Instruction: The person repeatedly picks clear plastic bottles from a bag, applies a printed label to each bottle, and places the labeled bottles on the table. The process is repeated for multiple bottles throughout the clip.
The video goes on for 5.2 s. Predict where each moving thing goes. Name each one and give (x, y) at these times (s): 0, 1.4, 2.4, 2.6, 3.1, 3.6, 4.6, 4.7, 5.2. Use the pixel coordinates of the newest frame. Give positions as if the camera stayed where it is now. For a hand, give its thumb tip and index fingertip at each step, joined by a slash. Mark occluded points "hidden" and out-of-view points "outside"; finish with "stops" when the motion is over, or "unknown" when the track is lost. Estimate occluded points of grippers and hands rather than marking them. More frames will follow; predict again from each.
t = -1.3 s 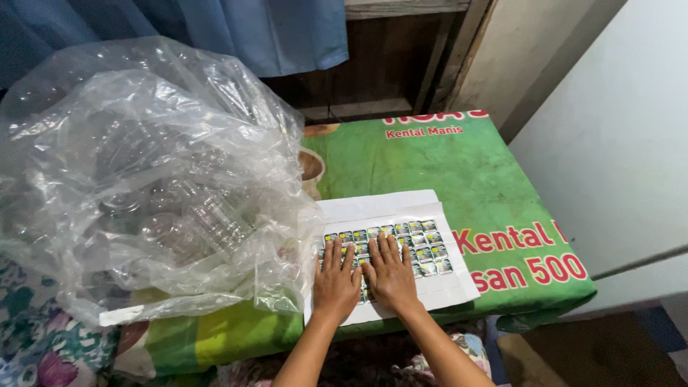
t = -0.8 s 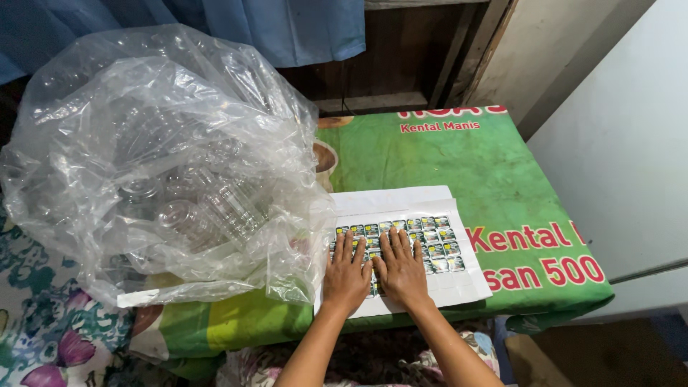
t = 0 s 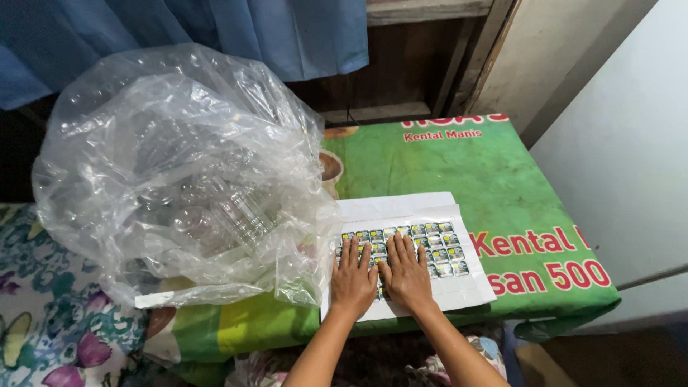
clear plastic bottle: hidden hidden hidden hidden hidden (230, 236) (331, 247) stops
small printed label: hidden hidden (336, 241) (336, 241) (336, 241) (336, 241) (336, 241) (336, 241) (354, 217)
left hand: (375, 266)/(366, 242) (386, 250)/(355, 202) (283, 278)/(283, 262) (285, 280)/(283, 263) (268, 263)/(243, 254) (260, 233)/(204, 231) (344, 254)/(335, 237) stops
right hand: (382, 263)/(393, 239) (387, 250)/(403, 198) (314, 299)/(302, 262) (337, 325)/(329, 282) (373, 320)/(365, 275) (347, 319)/(348, 289) (379, 239)/(379, 229) (374, 238)/(375, 222) (371, 235)/(368, 224)

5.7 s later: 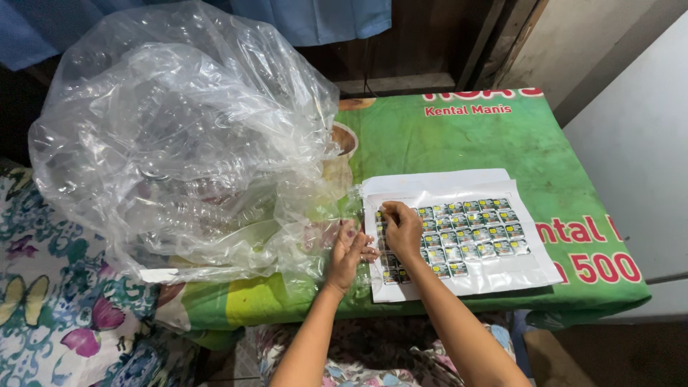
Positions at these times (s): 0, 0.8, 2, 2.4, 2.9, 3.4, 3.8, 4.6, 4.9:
clear plastic bottle: (346, 227) (350, 204) (390, 287) (383, 291) (380, 296) (384, 308) (387, 307) (388, 312) (390, 302)
small printed label: (382, 214) (396, 212) (456, 263) (453, 277) (442, 282) (432, 292) (428, 301) (419, 298) (446, 280)
left hand: (361, 235)/(354, 219) (353, 194)/(361, 198) (367, 267)/(376, 249) (377, 276)/(374, 250) (369, 272)/(386, 252) (370, 290)/(397, 262) (370, 296)/(397, 259) (372, 301)/(399, 265) (385, 286)/(392, 255)
right hand: (386, 213)/(386, 206) (397, 211)/(399, 202) (394, 268)/(416, 229) (420, 258)/(436, 232) (434, 266)/(441, 239) (431, 269)/(432, 241) (427, 264)/(427, 248) (424, 260)/(428, 247) (460, 254)/(468, 243)

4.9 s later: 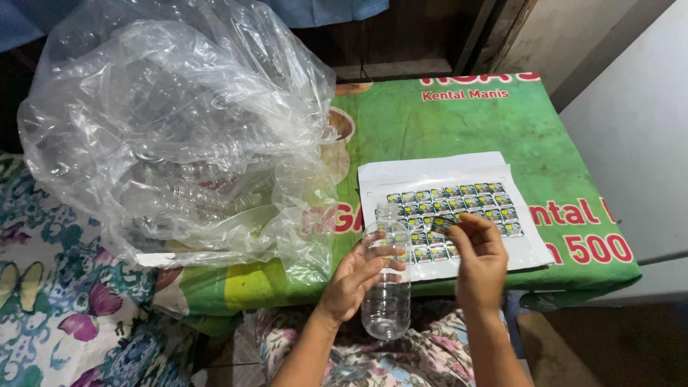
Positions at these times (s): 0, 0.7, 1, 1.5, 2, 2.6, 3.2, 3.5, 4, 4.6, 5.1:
small printed label: (443, 226) (421, 253) (425, 252) (421, 257) (417, 265) (421, 264) (405, 269) (400, 269) (395, 268) stops
left hand: (381, 261)/(387, 232) (395, 256)/(379, 230) (373, 252)/(377, 231) (382, 261)/(371, 224) (392, 272)/(376, 232) (359, 260)/(371, 229) (375, 258)/(374, 232) (375, 256)/(373, 226) stops
right hand: (455, 230)/(463, 219) (433, 256)/(430, 244) (436, 256)/(431, 240) (436, 258)/(428, 243) (428, 264)/(421, 246) (433, 266)/(426, 248) (419, 268)/(417, 253) (416, 269)/(417, 252) (410, 269)/(416, 253) stops

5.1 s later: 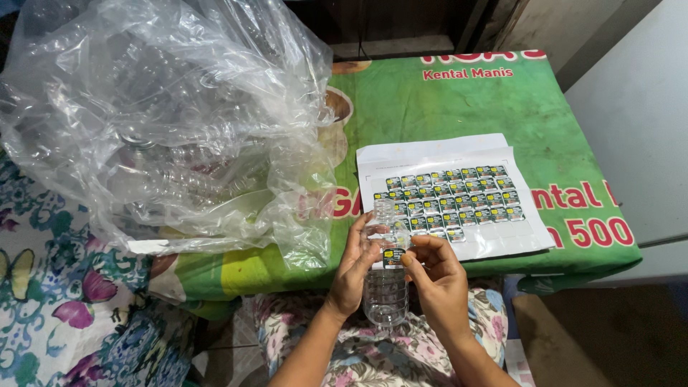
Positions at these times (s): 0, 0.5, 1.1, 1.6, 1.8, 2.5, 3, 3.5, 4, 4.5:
clear plastic bottle: (386, 267) (385, 268) (385, 269) (384, 268) (383, 264) (390, 269) (388, 269) (389, 244) (398, 158) (380, 98)
small printed label: (393, 258) (392, 258) (392, 258) (390, 257) (391, 254) (397, 257) (394, 256) (395, 233) (402, 162) (380, 104)
left hand: (374, 246)/(374, 214) (378, 252)/(373, 214) (378, 264)/(373, 214) (378, 270)/(369, 215) (377, 265)/(367, 213) (382, 271)/(378, 213) (376, 267)/(375, 213) (376, 244)/(371, 193) (381, 213)/(378, 189) (384, 210)/(377, 188)
right hand: (406, 258)/(413, 242) (407, 258)/(413, 242) (407, 258)/(412, 242) (409, 256)/(415, 241) (413, 255)/(417, 240) (413, 251)/(419, 235) (407, 264)/(416, 236) (378, 275)/(403, 223) (386, 186)/(413, 152) (363, 120)/(391, 92)

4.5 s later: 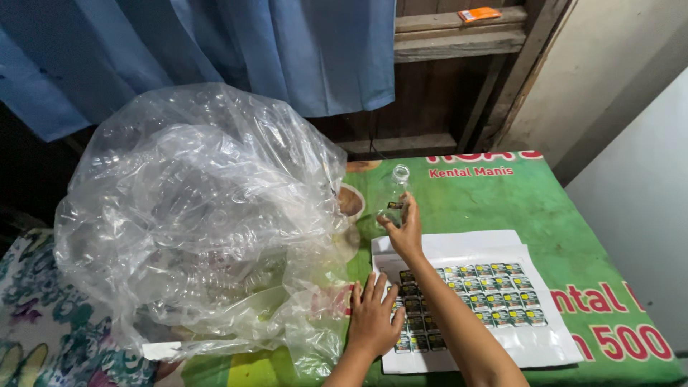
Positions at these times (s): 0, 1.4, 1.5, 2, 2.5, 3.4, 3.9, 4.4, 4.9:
clear plastic bottle: (394, 200) (377, 185) stops
clear plastic bottle: hidden hidden hidden hidden (190, 297) (378, 308) (356, 282) stops
small printed label: (394, 205) (379, 188) stops
left hand: (402, 309)/(394, 285) (382, 298)/(381, 284) (380, 303)/(379, 292) (228, 314)/(222, 305) (222, 304)/(165, 292) (348, 340)/(359, 334) (382, 320)/(363, 292) (371, 315)/(358, 292) (372, 315)/(356, 289)
right hand: (378, 217)/(404, 191) (385, 284)/(387, 273) (386, 291)/(384, 282) (380, 304)/(382, 295) (377, 307)/(376, 299) (415, 310)/(400, 287) (413, 301)/(408, 288) (395, 303)/(396, 284) (397, 304)/(395, 286)

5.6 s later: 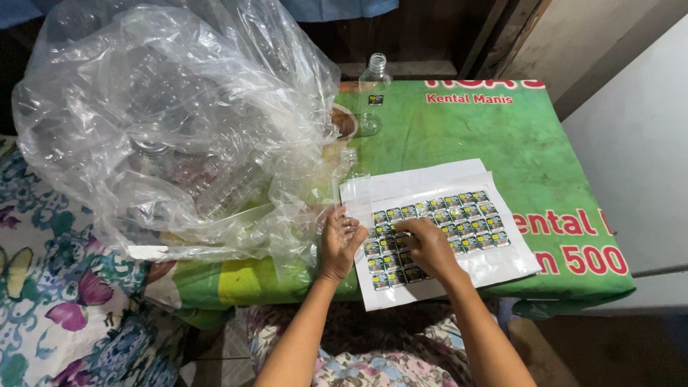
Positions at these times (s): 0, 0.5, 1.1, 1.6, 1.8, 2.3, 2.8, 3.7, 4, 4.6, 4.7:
clear plastic bottle: (346, 199) (346, 200) (347, 200) (385, 225) (391, 224) (390, 226) (388, 228) (379, 263) (383, 278) (382, 285) (381, 285)
small printed label: hidden (403, 241) (413, 230) (406, 223) (403, 228) (398, 229) (406, 228) (401, 214) (400, 215) (409, 212) (410, 212)
left hand: (365, 231)/(346, 209) (365, 232)/(345, 209) (366, 232)/(346, 209) (374, 262)/(388, 233) (378, 264)/(393, 232) (375, 266)/(389, 235) (376, 270)/(387, 236) (374, 258)/(367, 228) (360, 257)/(381, 238) stops
right hand: (406, 240)/(397, 227) (411, 248)/(403, 239) (418, 232)/(414, 223) (412, 235)/(415, 218) (409, 243)/(411, 224) (407, 248)/(409, 224) (417, 232)/(418, 222) (385, 268)/(411, 220) (396, 258)/(413, 217) stops

